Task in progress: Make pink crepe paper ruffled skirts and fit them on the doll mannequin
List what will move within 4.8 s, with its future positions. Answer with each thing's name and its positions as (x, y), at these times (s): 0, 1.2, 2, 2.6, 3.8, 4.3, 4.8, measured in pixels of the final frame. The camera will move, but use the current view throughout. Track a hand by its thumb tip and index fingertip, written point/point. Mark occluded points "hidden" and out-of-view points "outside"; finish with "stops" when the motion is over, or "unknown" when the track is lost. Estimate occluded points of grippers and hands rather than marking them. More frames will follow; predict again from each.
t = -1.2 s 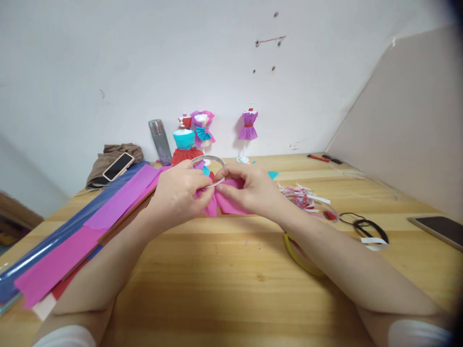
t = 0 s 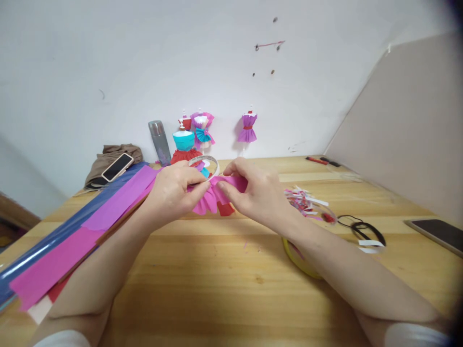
right hand: (221, 182)/(224, 180) (220, 184)/(226, 189) (221, 183)/(235, 187) (223, 184)/(222, 188) (228, 178)/(238, 185) (228, 186)/(231, 191) (224, 183)/(229, 187)

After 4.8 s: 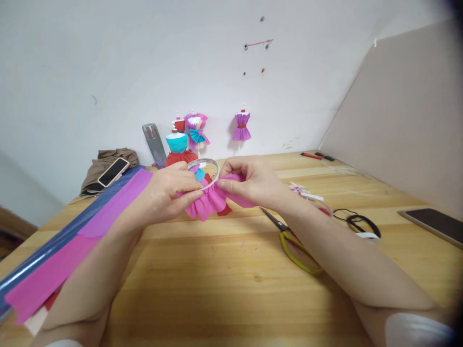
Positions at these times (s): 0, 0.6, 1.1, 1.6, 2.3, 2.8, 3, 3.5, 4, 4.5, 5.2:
pink crepe paper ruffle on a tape ring: (211, 198) (212, 203) (206, 200) (210, 159) (210, 162) (210, 164) (210, 163) (211, 163) (209, 163) (212, 161) (207, 207)
left hand: (204, 190)/(198, 203) (209, 197)/(199, 209) (198, 212)/(202, 156) (223, 184)/(214, 198) (208, 173)/(207, 185) (213, 181)/(211, 192) (219, 181)/(215, 193) (237, 220)/(224, 234) (202, 163)/(199, 184) (190, 185)/(172, 196) (206, 193)/(194, 210)
right hand: (217, 184)/(222, 187) (217, 190)/(210, 182) (215, 188)/(213, 190) (227, 157)/(228, 155) (223, 159)/(228, 159) (222, 158)/(226, 160) (222, 160)/(226, 160) (222, 159)/(226, 159) (222, 159)/(225, 160) (226, 157)/(227, 159) (211, 192)/(202, 192)

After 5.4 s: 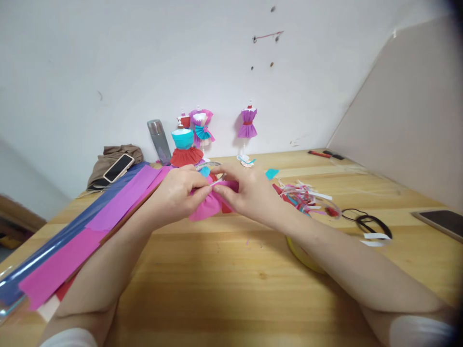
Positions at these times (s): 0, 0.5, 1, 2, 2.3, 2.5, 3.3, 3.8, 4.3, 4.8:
pink crepe paper ruffle on a tape ring: (211, 200) (209, 196) (207, 197) (212, 193) (215, 192) (214, 190) stops
left hand: (211, 186)/(196, 202) (206, 182)/(195, 200) (204, 181)/(198, 198) (209, 181)/(196, 201) (213, 181)/(201, 201) (208, 179)/(199, 198) stops
right hand: (216, 186)/(207, 174) (218, 182)/(219, 179) (218, 185)/(217, 193) (217, 178)/(228, 186) (215, 179)/(231, 185) (215, 178)/(226, 183) (223, 170)/(226, 177) (215, 177)/(221, 182) (219, 177)/(218, 184) (215, 175)/(223, 183)

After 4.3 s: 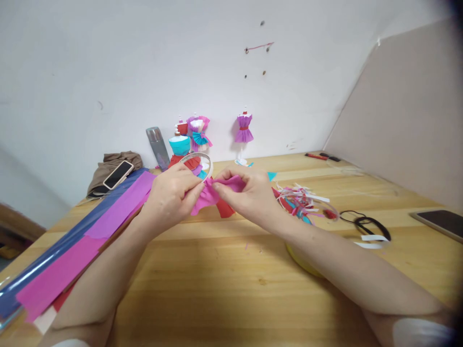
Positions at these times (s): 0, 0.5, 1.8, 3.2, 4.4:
right hand: (214, 182)/(214, 189) (210, 181)/(218, 188) (215, 182)/(226, 186) (217, 181)/(229, 183) (219, 181)/(223, 185)

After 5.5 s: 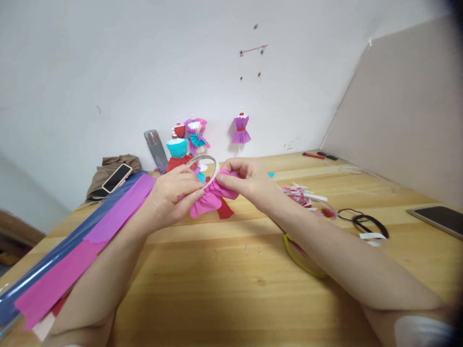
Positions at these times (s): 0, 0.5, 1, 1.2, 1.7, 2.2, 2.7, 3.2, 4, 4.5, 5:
left hand: (207, 190)/(200, 203) (209, 194)/(204, 208) (206, 190)/(198, 204) (206, 190)/(199, 203) (204, 189)/(199, 201) (204, 189)/(200, 201) (204, 190)/(200, 202) (209, 196)/(208, 204) (205, 190)/(201, 201) (202, 189)/(203, 197) (199, 185)/(200, 195)
right hand: (216, 178)/(223, 183) (215, 181)/(224, 186) (220, 179)/(227, 183) (220, 182)/(221, 186) (219, 176)/(225, 181) (219, 177)/(227, 183) (218, 180)/(222, 183) (216, 183)/(222, 184) (222, 177)/(220, 179) (221, 172)/(220, 174) (222, 163)/(229, 180)

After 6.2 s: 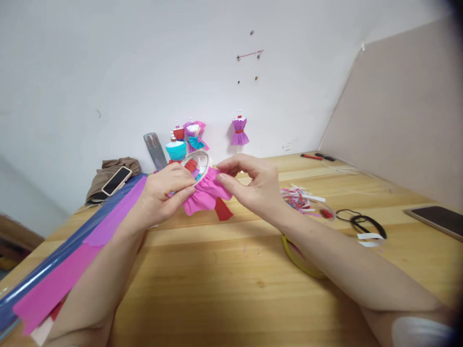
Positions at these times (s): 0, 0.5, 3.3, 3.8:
pink crepe paper ruffle on a tape ring: (206, 189) (207, 191) hidden (183, 262)
left hand: (197, 188)/(199, 197) (200, 190)/(200, 200) (137, 147)/(166, 176) (146, 150)/(167, 185)

